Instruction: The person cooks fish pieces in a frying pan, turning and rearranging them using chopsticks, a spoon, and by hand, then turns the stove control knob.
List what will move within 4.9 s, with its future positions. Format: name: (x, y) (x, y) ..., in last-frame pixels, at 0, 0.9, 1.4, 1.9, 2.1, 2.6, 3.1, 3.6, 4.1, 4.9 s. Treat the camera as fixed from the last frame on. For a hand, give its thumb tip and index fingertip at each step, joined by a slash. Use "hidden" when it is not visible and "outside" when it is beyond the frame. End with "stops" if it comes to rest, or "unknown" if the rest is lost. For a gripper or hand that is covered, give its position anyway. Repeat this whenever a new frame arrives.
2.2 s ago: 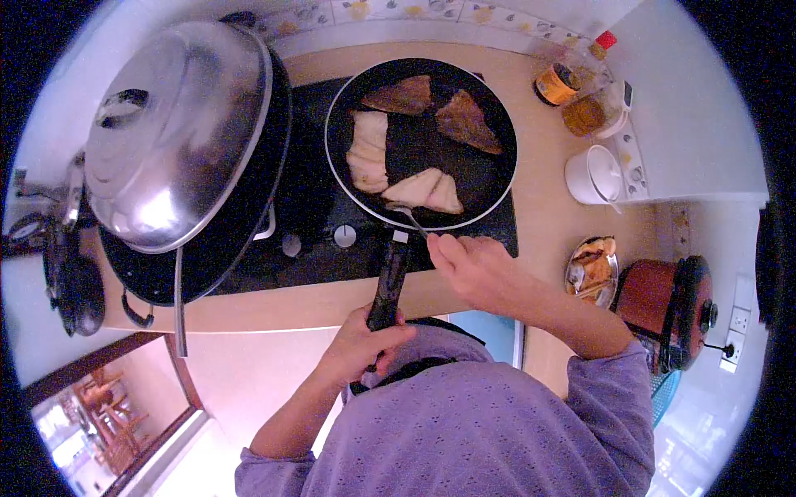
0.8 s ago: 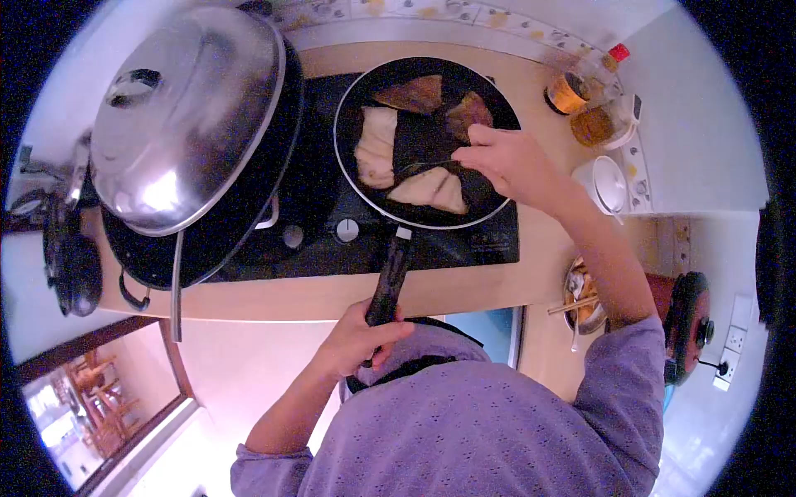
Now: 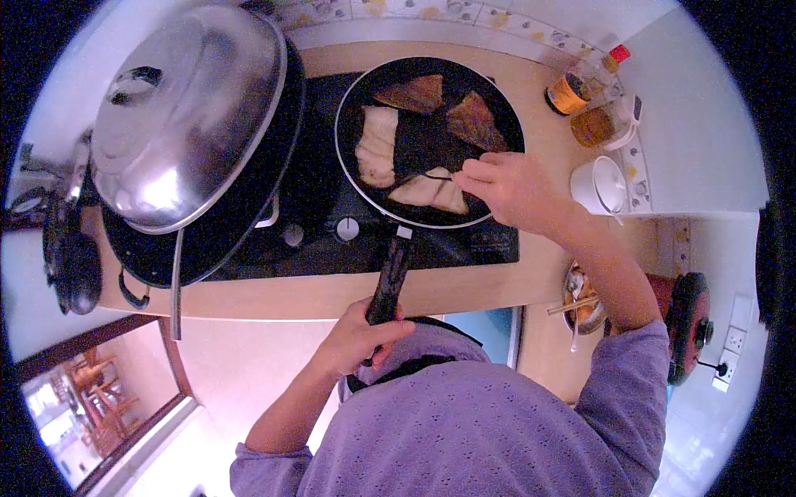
metal spoon: (438, 176) (434, 187) (432, 191) (437, 189) (433, 191) (425, 192) (430, 192) (499, 157) (496, 174) (487, 159)
right hand: (483, 192)/(463, 179) (478, 217)/(462, 197) (473, 228)/(454, 205) (487, 226)/(461, 197) (487, 228)/(459, 199) (480, 225)/(451, 198) (481, 224)/(452, 198) (540, 153)/(540, 149) (529, 163)/(529, 167) (520, 145)/(521, 148)

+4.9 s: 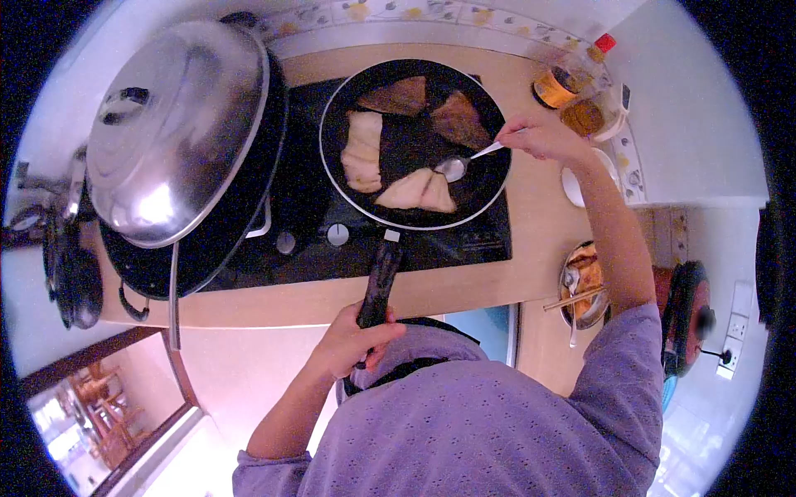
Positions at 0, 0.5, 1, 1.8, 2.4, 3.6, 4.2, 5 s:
metal spoon: (473, 158) (456, 163) (461, 159) (464, 159) (449, 159) stops
right hand: (504, 142)/(506, 145) (477, 151)/(478, 157) (482, 150)/(482, 148) (483, 146)/(488, 151) (467, 149)/(470, 152) (452, 161)/(452, 162) (454, 161)/(455, 168) (457, 153)/(462, 158)

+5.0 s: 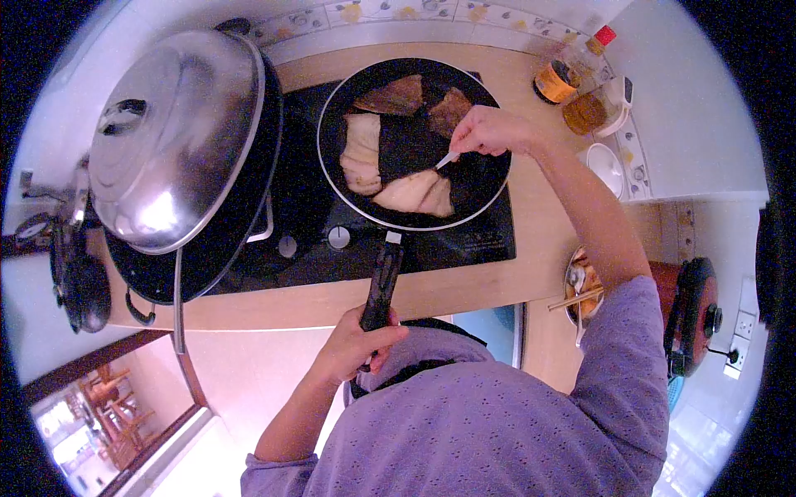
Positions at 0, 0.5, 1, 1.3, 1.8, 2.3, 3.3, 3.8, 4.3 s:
metal spoon: (444, 162) (465, 147) (473, 144) (473, 141) (502, 152) (503, 153) (477, 152) (482, 154) (523, 161)
triangular fish piece: (417, 194) (435, 177) (448, 173) (446, 174) (443, 175) (443, 175) (429, 169) (434, 171) (470, 169)
right hand: (455, 153)/(461, 158) (481, 139)/(482, 147) (494, 136)/(492, 141) (502, 137)/(502, 133) (537, 141)/(539, 142) (538, 143)/(538, 143) (496, 141)/(499, 148) (505, 146)/(504, 154) (547, 155)/(543, 162)

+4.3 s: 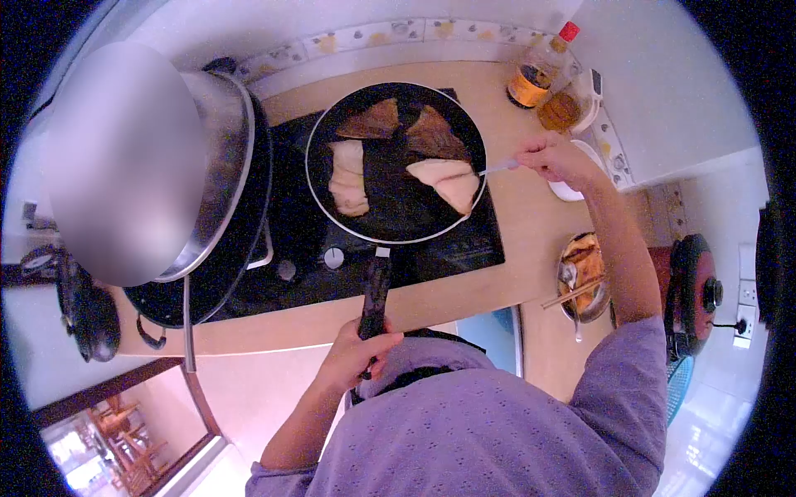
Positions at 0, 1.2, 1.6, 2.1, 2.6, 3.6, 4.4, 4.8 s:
metal spoon: (496, 168) (378, 164) (433, 166) (430, 187) (456, 192) (429, 201) (437, 201) (426, 196)
triangular fish piece: (448, 181) (377, 208) (407, 208) (423, 209) (423, 215) (415, 215) (430, 210) (433, 211)
left hand: (400, 337)/(388, 333) (340, 360)/(352, 344) (341, 333)/(359, 331) (354, 334)/(374, 330) (393, 344)/(389, 337) (398, 342)/(392, 332) stops
right hand: (518, 158)/(516, 166) (420, 181)/(402, 162) (476, 179)/(455, 165) (487, 196)/(464, 180) (500, 213)/(486, 195) (479, 220)/(459, 201) (482, 218)/(463, 198) (479, 200)/(473, 192)

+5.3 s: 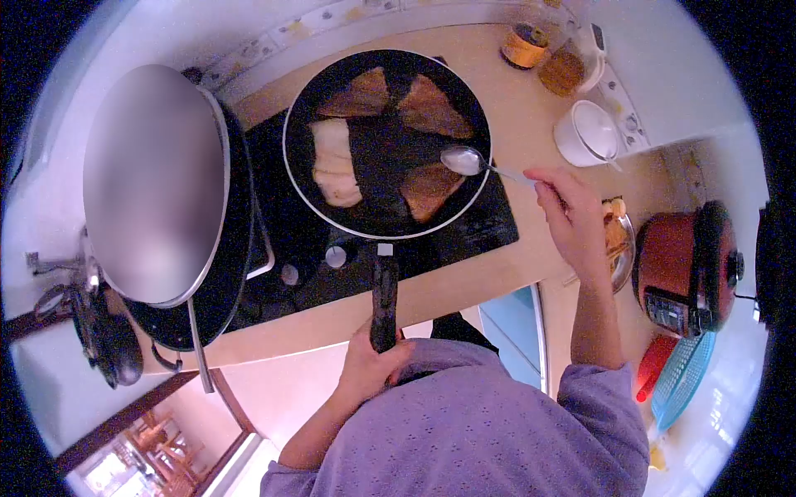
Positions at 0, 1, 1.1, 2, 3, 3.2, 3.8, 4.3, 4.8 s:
metal spoon: (485, 168) (458, 200) (455, 200) (407, 201) (422, 203) (418, 205) (412, 220) (412, 223) (401, 226)
left hand: (412, 346)/(398, 344) (424, 351)/(411, 344) (408, 358)/(395, 338) (312, 405)/(296, 387) unknown
right hand: (542, 187)/(532, 173) (503, 209)/(494, 199) (496, 211)/(488, 201) (453, 189)/(447, 179) (448, 194)/(449, 187) (441, 198)/(443, 190) (433, 202)/(436, 198) (427, 205)/(434, 202) (419, 209)/(427, 207)

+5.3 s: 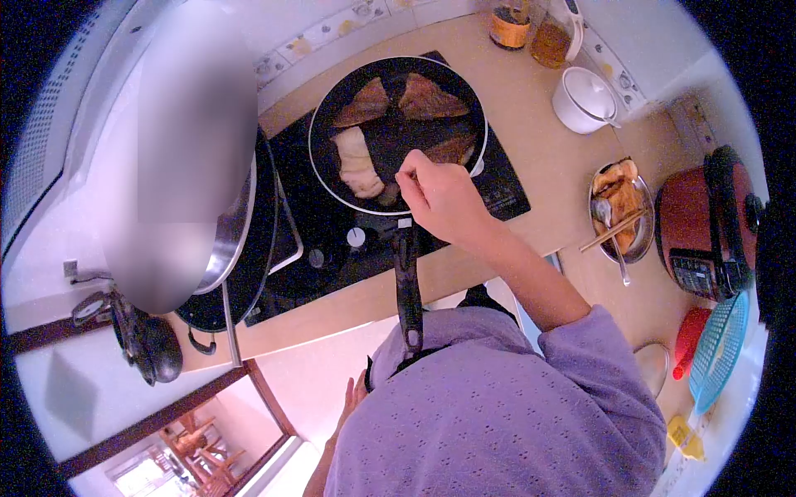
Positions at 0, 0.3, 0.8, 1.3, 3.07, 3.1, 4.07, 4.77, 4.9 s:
metal spoon: (391, 193) (389, 194) (389, 189) (403, 174) (365, 127) (365, 127) (375, 128) (369, 128) (368, 128)
right hand: (405, 178)/(412, 175) (402, 170)/(410, 169) (407, 156)/(414, 160) (419, 154)/(424, 152) (383, 123)/(382, 115) (383, 122)/(382, 114) (398, 100)/(397, 103) (395, 107)/(393, 110) (393, 109)/(391, 109)

